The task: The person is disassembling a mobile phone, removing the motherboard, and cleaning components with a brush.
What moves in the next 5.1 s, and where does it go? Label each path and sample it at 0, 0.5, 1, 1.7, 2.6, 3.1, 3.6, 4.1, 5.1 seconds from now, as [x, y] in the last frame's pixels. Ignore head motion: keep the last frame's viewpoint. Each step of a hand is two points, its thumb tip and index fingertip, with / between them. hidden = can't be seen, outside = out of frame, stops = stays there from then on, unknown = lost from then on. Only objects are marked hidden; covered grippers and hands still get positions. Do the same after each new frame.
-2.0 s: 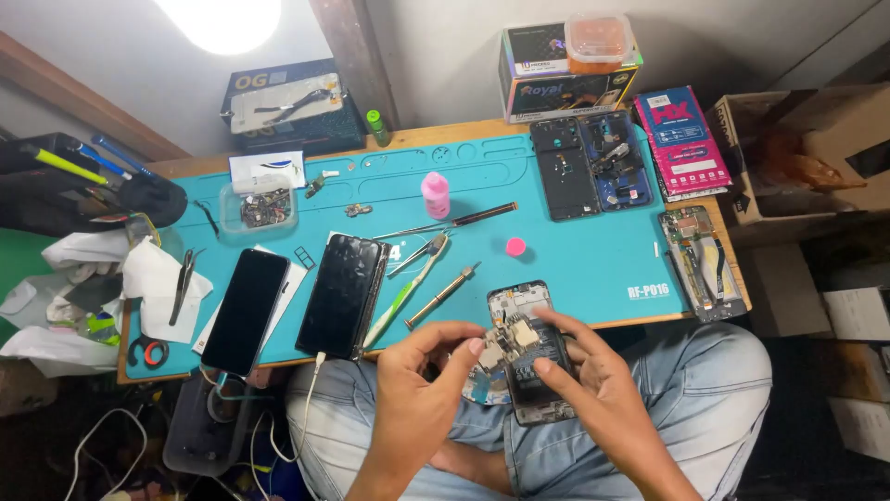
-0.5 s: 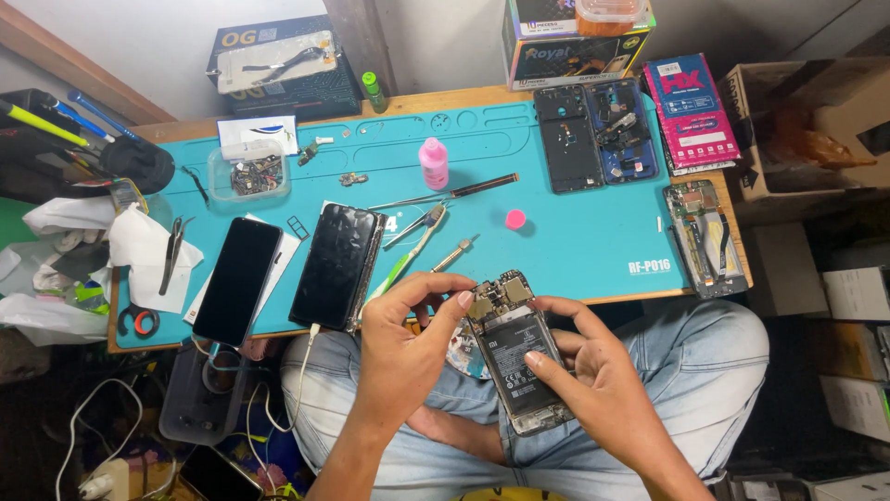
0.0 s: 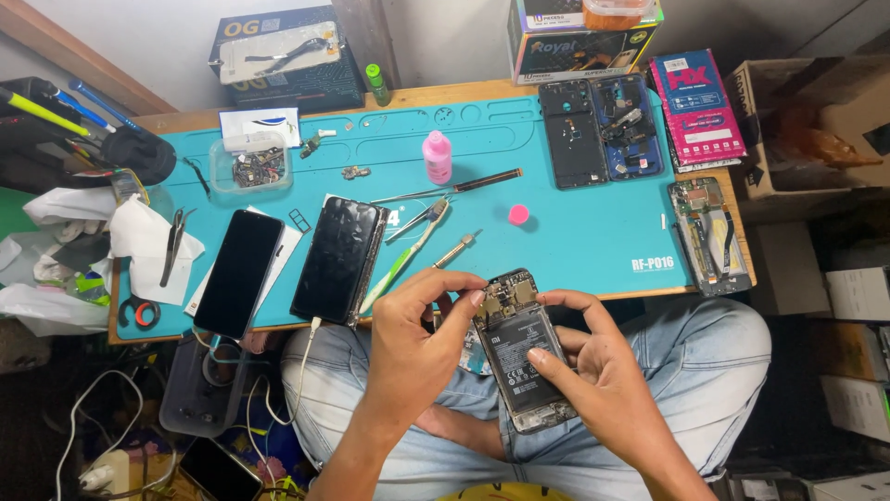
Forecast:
opened phone with exposed battery: [526, 352] [525, 350] [543, 322] [544, 324] [545, 346] [549, 348] [536, 358] stops
phone motherboard: [506, 295] [506, 294] [529, 270] [529, 272] [538, 297] [542, 297] [523, 306] stops
left hand: [477, 294]/[486, 292] [477, 290]/[486, 290] [501, 261]/[510, 257] [504, 279]/[507, 263] [530, 291]/[528, 286] [531, 309]/[536, 276] [542, 299]/[534, 295] stops
right hand: [532, 349]/[537, 301] [532, 346]/[537, 289] [550, 318]/[558, 264] [553, 323]/[561, 267] [557, 309]/[552, 307] [560, 308]/[550, 305] [564, 325]/[541, 307] [565, 320]/[539, 309] [560, 318]/[535, 325]

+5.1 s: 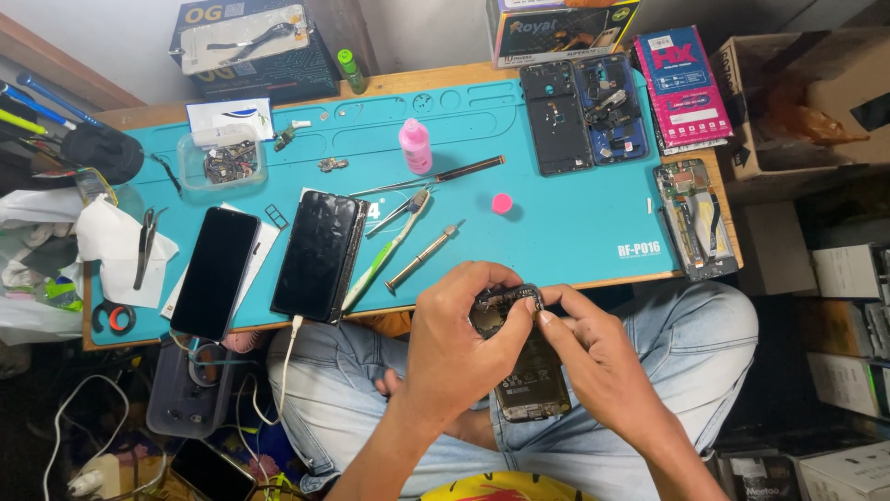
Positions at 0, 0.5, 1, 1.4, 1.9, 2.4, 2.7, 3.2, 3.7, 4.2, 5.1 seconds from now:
opened phone with exposed battery: [524, 355] [524, 356] [523, 354] [523, 352] [521, 349] [520, 349] [521, 348] [550, 304] [554, 299] [544, 304] [547, 305]
phone motherboard: [506, 305] [501, 306] [500, 305] [501, 305] [499, 305] [499, 306] [501, 304] [557, 260] [560, 255] [549, 265] [546, 269]
small metal screwdriver: [423, 257] [423, 257] [423, 257] [423, 257] [423, 257] [423, 257] [423, 257] [430, 247] [438, 248] [514, 292] [522, 296]
left hand: [524, 300]/[518, 293] [521, 304]/[514, 307] [520, 302]/[513, 307] [523, 304]/[514, 303] [519, 303]/[513, 306] [521, 303]/[512, 307] [519, 298]/[516, 297] [420, 256]/[421, 247] [433, 258]/[440, 248] [515, 300]/[518, 294] [540, 304]/[517, 275]
right hand: [543, 311]/[519, 318] [536, 316]/[507, 318] [535, 313]/[508, 320] [538, 313]/[509, 321] [531, 311]/[504, 320] [535, 307]/[510, 323] [536, 302]/[521, 324] [568, 292]/[584, 258] [569, 286]/[575, 256] [568, 276]/[546, 261] [561, 284]/[540, 258]

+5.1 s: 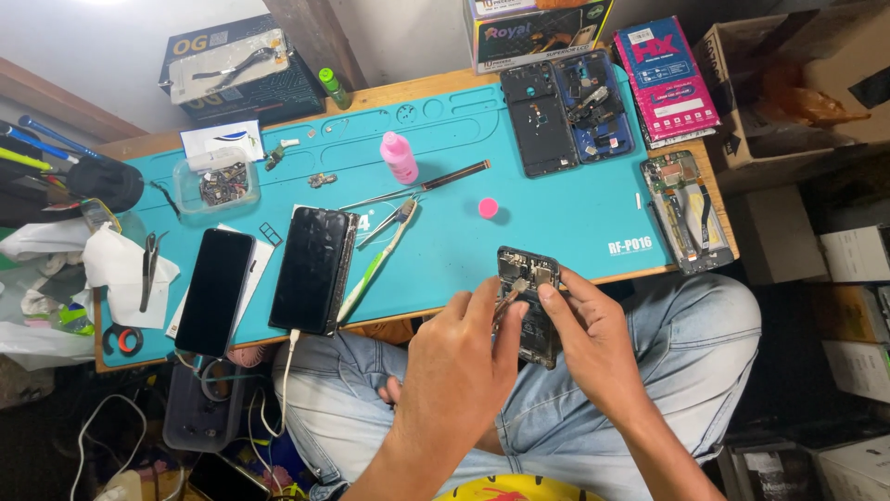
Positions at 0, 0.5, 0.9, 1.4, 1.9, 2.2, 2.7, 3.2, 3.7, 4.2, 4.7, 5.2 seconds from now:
opened phone with exposed battery: [531, 309] [526, 310] [529, 310] [528, 322] [516, 336] [518, 339] [522, 340] [519, 339] [515, 337] [509, 348] stops
phone motherboard: [528, 273] [523, 275] [524, 275] [529, 274] [511, 286] [513, 288] [519, 290] [518, 291] [513, 289] [503, 300] stops
small metal screwdriver: [503, 302] [467, 282] [442, 268] [416, 254] [409, 274] stops
left hand: [521, 309]/[499, 281] [509, 305]/[493, 330] [518, 315]/[507, 274] [416, 263]/[415, 256] [488, 284]/[485, 300] [499, 299]/[491, 300] [501, 310]/[499, 295] [499, 308]/[498, 288] [489, 296]/[487, 284] [483, 287]/[481, 295] stops
right hand: [543, 287]/[523, 262] [538, 288]/[518, 265] [539, 288]/[517, 265] [546, 301]/[564, 265] [525, 312]/[512, 275] [526, 316]/[512, 281] [532, 309]/[520, 282] [529, 310]/[518, 281] [518, 325]/[510, 281] [511, 338]/[500, 291] stops

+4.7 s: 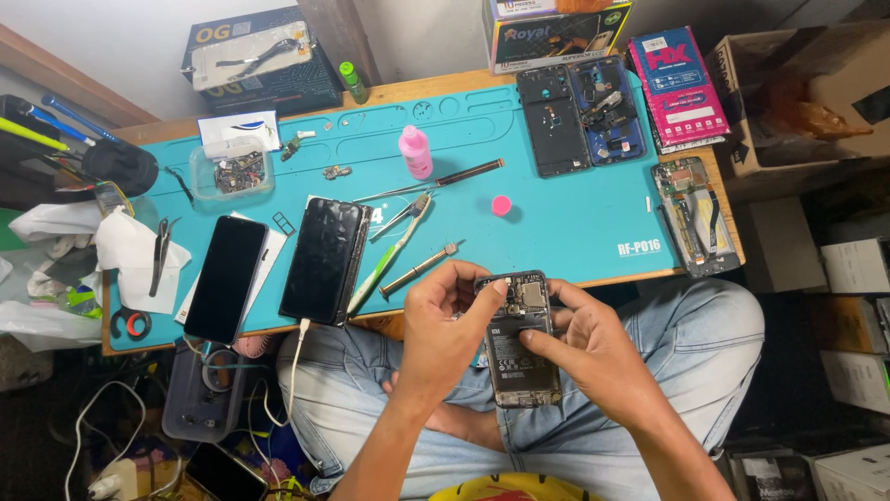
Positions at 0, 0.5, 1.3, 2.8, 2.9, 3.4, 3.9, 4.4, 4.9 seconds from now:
opened phone with exposed battery: [520, 340] [522, 340] [529, 338] [525, 347] [521, 339] [517, 328] [500, 326] [491, 276] [538, 288]
phone motherboard: [516, 295] [516, 293] [520, 298] [514, 299] [507, 293] [520, 289] [497, 291] [491, 246] hidden
left hand: [501, 282]/[494, 290] [501, 284]/[497, 286] [491, 287]/[489, 293] [490, 287]/[497, 299] [481, 285]/[490, 283] [498, 352]/[493, 343] outside outside [420, 444]/[408, 445]
right hand: [523, 332]/[511, 286] [523, 328]/[512, 285] [528, 334]/[516, 287] [529, 332]/[517, 288] [530, 333]/[525, 289] [539, 341]/[542, 284] [511, 354]/[521, 287] [496, 280]/[506, 261] [517, 301]/[531, 294]

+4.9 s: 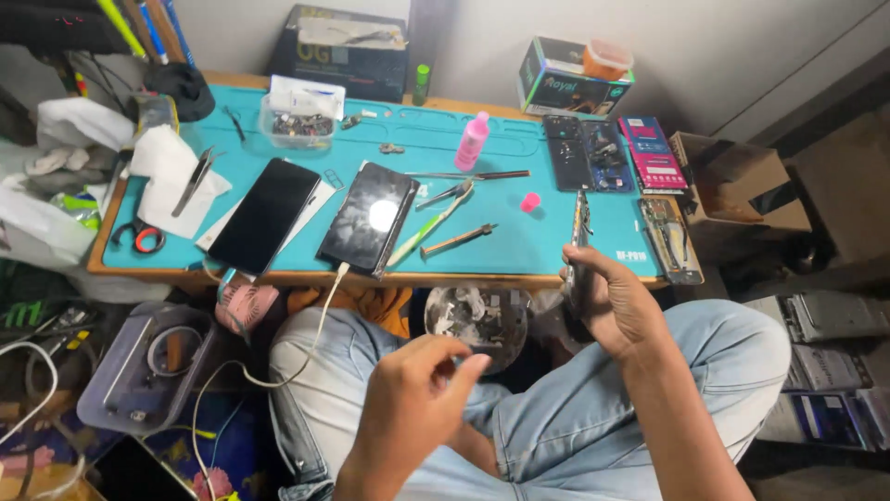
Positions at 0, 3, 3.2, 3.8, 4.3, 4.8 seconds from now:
opened phone with exposed battery: [580, 248] [612, 236] stops
pink bottle cap: [530, 202] [530, 202] [518, 182] [477, 109] [500, 119] [583, 255]
small pink bottle: [471, 142] [471, 142] [471, 142] [471, 142] [495, 139] [576, 278]
left hand: [482, 361]/[467, 365] [544, 222]/[548, 194] [535, 196]/[542, 173] [490, 116]/[485, 101] [512, 137]/[509, 102] [606, 261]/[622, 230]

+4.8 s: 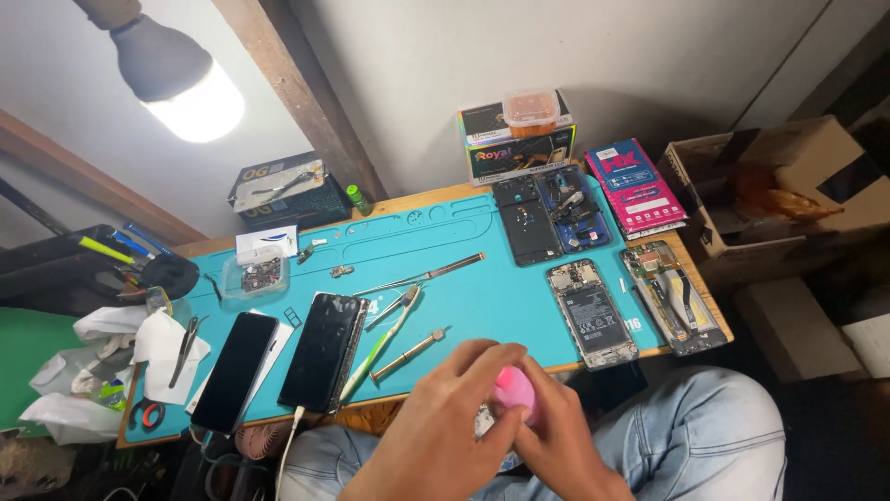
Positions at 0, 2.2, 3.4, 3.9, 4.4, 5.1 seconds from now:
pink bottle cap: [506, 379] [175, 205] [179, 216] stops
small pink bottle: [517, 397] [202, 224] [202, 232] stops
slim metal tool with dark handle: [444, 269] [444, 269] [463, 258] [514, 348] [482, 374] [475, 380]
left hand: [507, 403]/[528, 355] [183, 211]/[175, 215] [470, 256]/[470, 263] [507, 352]/[508, 381] [471, 398]/[478, 423] [453, 412]/[469, 429]

